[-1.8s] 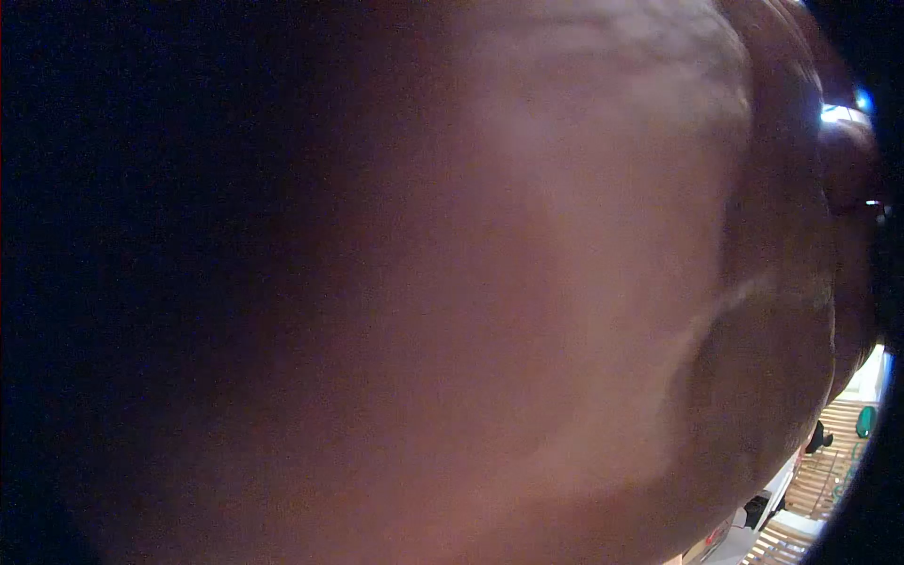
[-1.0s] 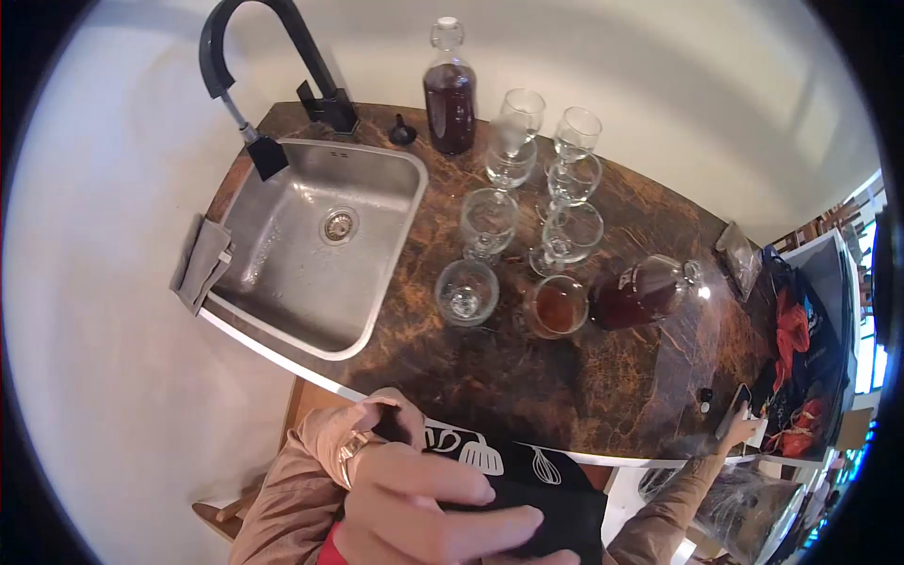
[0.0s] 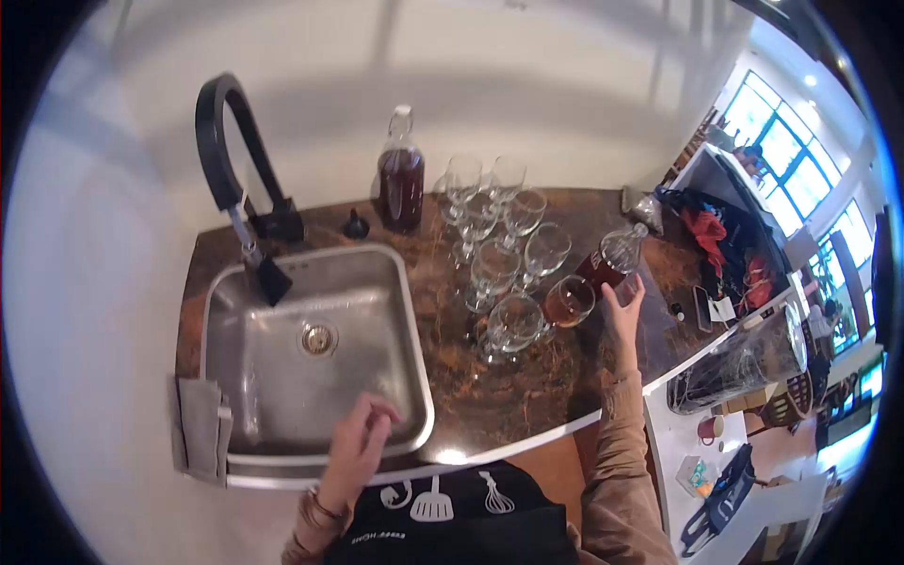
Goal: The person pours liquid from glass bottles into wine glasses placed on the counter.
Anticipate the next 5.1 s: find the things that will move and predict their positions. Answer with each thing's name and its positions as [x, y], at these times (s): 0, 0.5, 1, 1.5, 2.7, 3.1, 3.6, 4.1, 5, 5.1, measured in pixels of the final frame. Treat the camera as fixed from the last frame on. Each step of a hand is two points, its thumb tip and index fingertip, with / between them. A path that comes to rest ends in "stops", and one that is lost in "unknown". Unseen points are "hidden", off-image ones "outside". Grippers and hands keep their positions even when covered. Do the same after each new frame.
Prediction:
left hand: [384, 416]/[390, 412] [467, 395]/[468, 398] [538, 396]/[532, 394] [584, 398]/[570, 398] [576, 388]/[570, 390] stops
right hand: [604, 283]/[635, 269] [587, 265]/[629, 258] [594, 272]/[619, 252] [604, 280]/[621, 245] [607, 288]/[614, 244] stops

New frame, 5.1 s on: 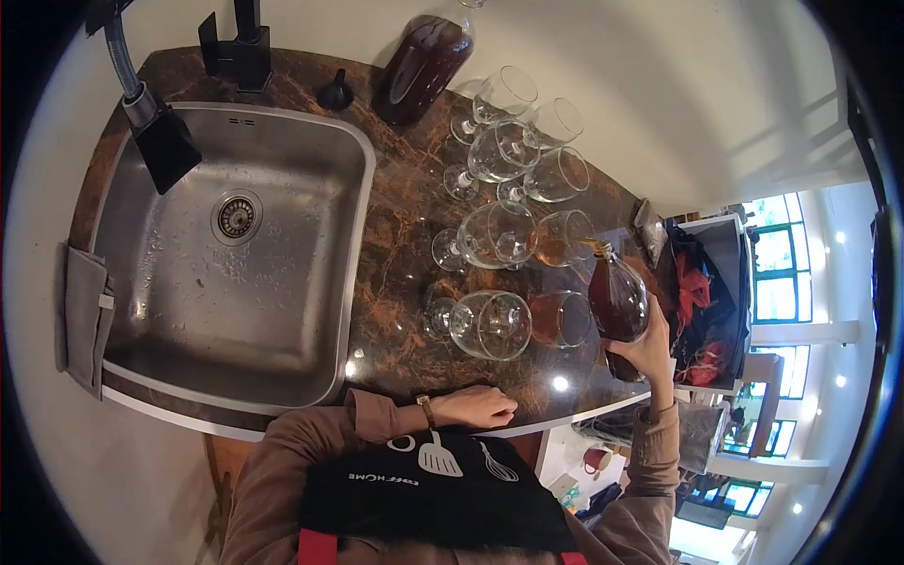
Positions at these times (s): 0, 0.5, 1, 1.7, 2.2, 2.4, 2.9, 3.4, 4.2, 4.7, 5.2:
open glass bottle with logo: [619, 308] [621, 303] [631, 289] [624, 235] [622, 232] [622, 233] [622, 231] [621, 229] [623, 228] [628, 206] [620, 182]
right hand: [608, 336]/[639, 288] [607, 335]/[637, 286] [614, 321]/[644, 273] [613, 266]/[639, 217] [615, 263]/[640, 214] [616, 263]/[643, 214] [616, 263]/[641, 215] [612, 260]/[638, 213] [613, 258]/[640, 213] [617, 229]/[641, 189] [611, 202]/[631, 165]

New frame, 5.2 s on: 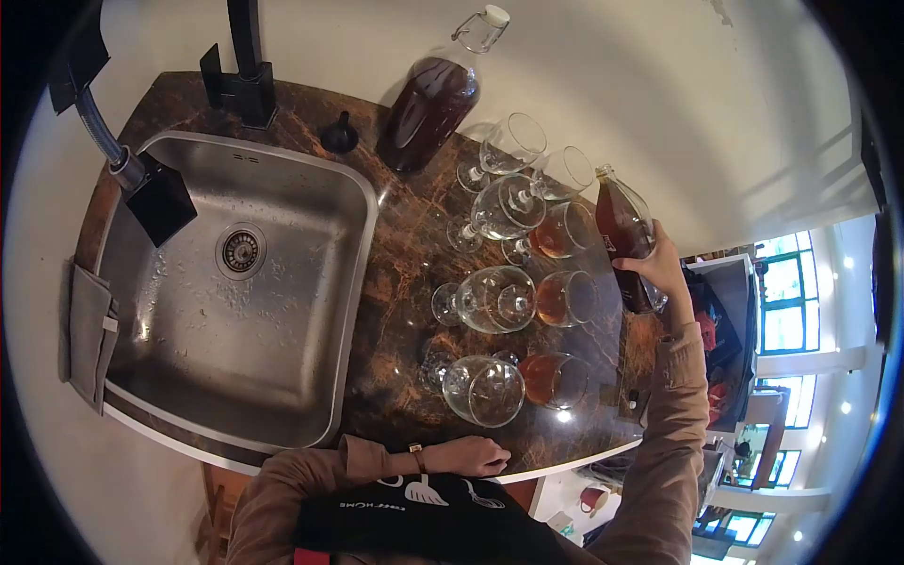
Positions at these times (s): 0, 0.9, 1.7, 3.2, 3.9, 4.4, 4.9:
open glass bottle with logo: [629, 237] [630, 235] [626, 230] [550, 479] [538, 479] stops
right hand: [618, 259]/[641, 219] [618, 256]/[641, 217] [616, 250]/[639, 214] [526, 522]/[567, 459] [516, 521]/[555, 457] [520, 519]/[559, 455] [523, 520]/[562, 454]

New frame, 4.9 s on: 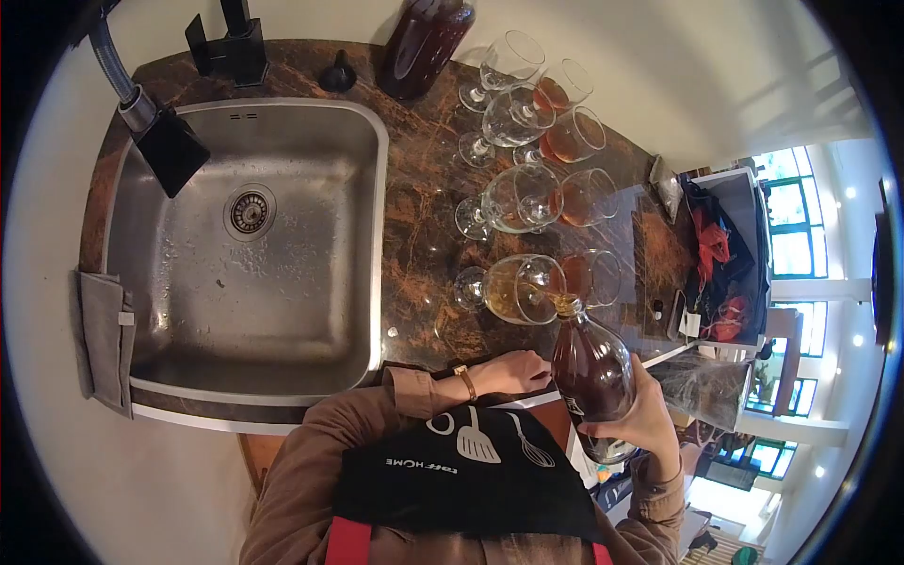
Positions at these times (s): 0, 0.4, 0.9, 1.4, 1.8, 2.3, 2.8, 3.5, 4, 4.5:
open glass bottle with logo: [593, 379] [593, 379] [594, 379] [598, 372] [601, 361] [615, 315] [612, 294] [610, 292] [613, 291] [616, 284]
right hand: [584, 424]/[610, 350] [584, 423]/[609, 351] [586, 425]/[612, 349] [585, 420]/[610, 345] [588, 412]/[614, 333] [603, 367]/[625, 291] [605, 337]/[623, 274] [607, 338]/[622, 265] [609, 338]/[621, 264] [611, 335]/[623, 254]

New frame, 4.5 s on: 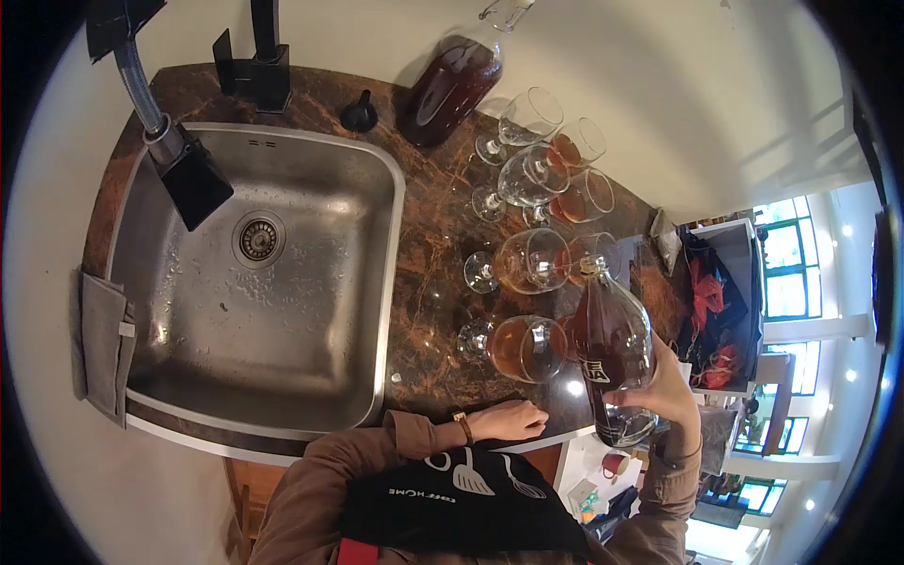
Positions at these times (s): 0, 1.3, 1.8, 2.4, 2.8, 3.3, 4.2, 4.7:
open glass bottle with logo: [614, 347] [615, 344] [634, 312] [629, 259] [625, 252] [625, 253] [627, 251] [625, 241]
right hand: [607, 394]/[623, 318] [606, 388]/[622, 319] [629, 353]/[638, 288] [629, 289]/[629, 235] [627, 276]/[626, 231] [625, 277]/[623, 230] [627, 274]/[626, 224] [623, 266]/[626, 211]

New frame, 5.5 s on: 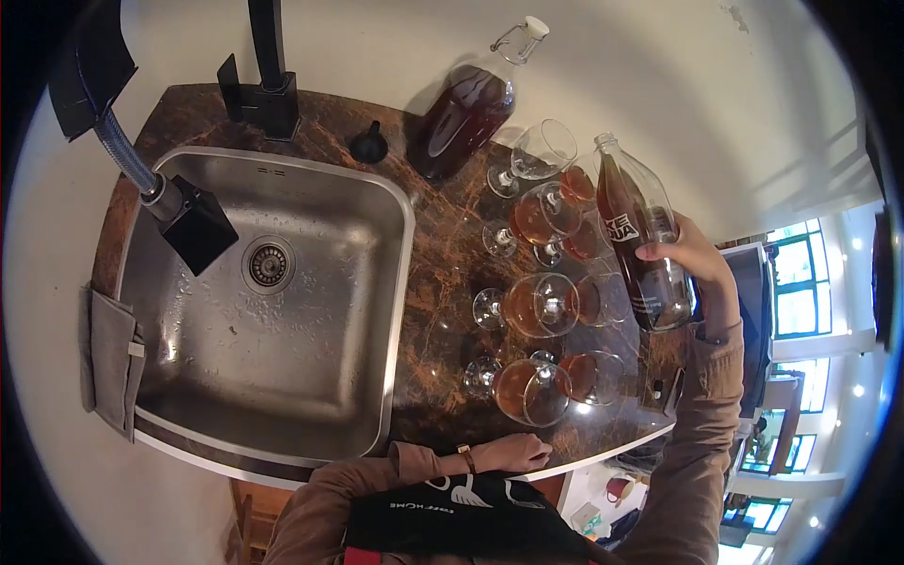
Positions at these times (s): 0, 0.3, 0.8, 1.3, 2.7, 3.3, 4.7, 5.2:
open glass bottle with logo: [641, 233] [637, 224] [636, 223] [634, 222] [640, 231] [636, 290] [637, 356] [633, 383]
right hand: [642, 250]/[638, 216] [635, 234]/[633, 200] [634, 233]/[633, 202] [632, 232]/[632, 204] [643, 250]/[637, 216] [636, 318]/[633, 262] [641, 406]/[641, 328] [635, 427]/[645, 354]

